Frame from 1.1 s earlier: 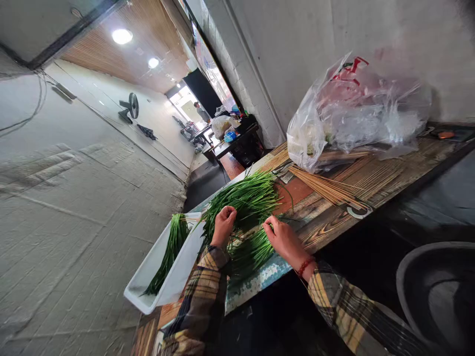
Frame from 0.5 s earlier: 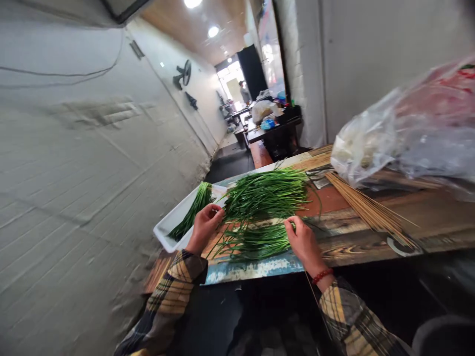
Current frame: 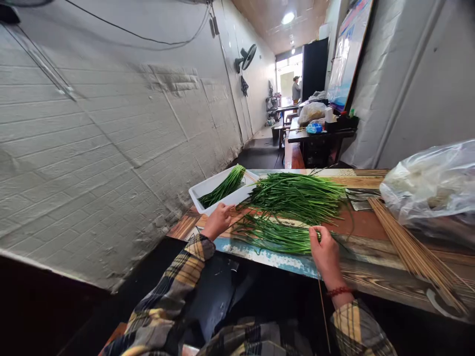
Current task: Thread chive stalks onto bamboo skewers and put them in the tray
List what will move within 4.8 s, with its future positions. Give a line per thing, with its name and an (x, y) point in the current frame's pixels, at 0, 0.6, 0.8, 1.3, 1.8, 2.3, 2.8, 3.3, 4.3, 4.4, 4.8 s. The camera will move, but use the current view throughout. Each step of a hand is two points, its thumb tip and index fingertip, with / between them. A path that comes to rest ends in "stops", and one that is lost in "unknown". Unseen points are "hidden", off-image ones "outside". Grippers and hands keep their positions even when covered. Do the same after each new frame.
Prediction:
bamboo skewer: (321, 292) (321, 289) (319, 288) (321, 289) (319, 284) (341, 291) (338, 286) stops
single chive stalk: hidden (251, 202) (243, 199) (254, 208) (285, 201) (326, 223) (333, 230) stops
left hand: (229, 215)/(236, 205) (248, 208)/(249, 209) (241, 200)/(244, 199) (254, 202)/(255, 200) (290, 196)/(296, 194) (322, 226)/(336, 228) (329, 231)/(342, 232) (327, 232)/(339, 234) (327, 228)/(328, 233) stops
right hand: (313, 227)/(310, 230) (311, 226)/(308, 231) (311, 226)/(308, 230) (311, 227)/(310, 230) (312, 225)/(309, 228) (336, 234)/(332, 236) (336, 235)/(335, 237) (338, 237)/(339, 235) (336, 237)/(337, 233) stops

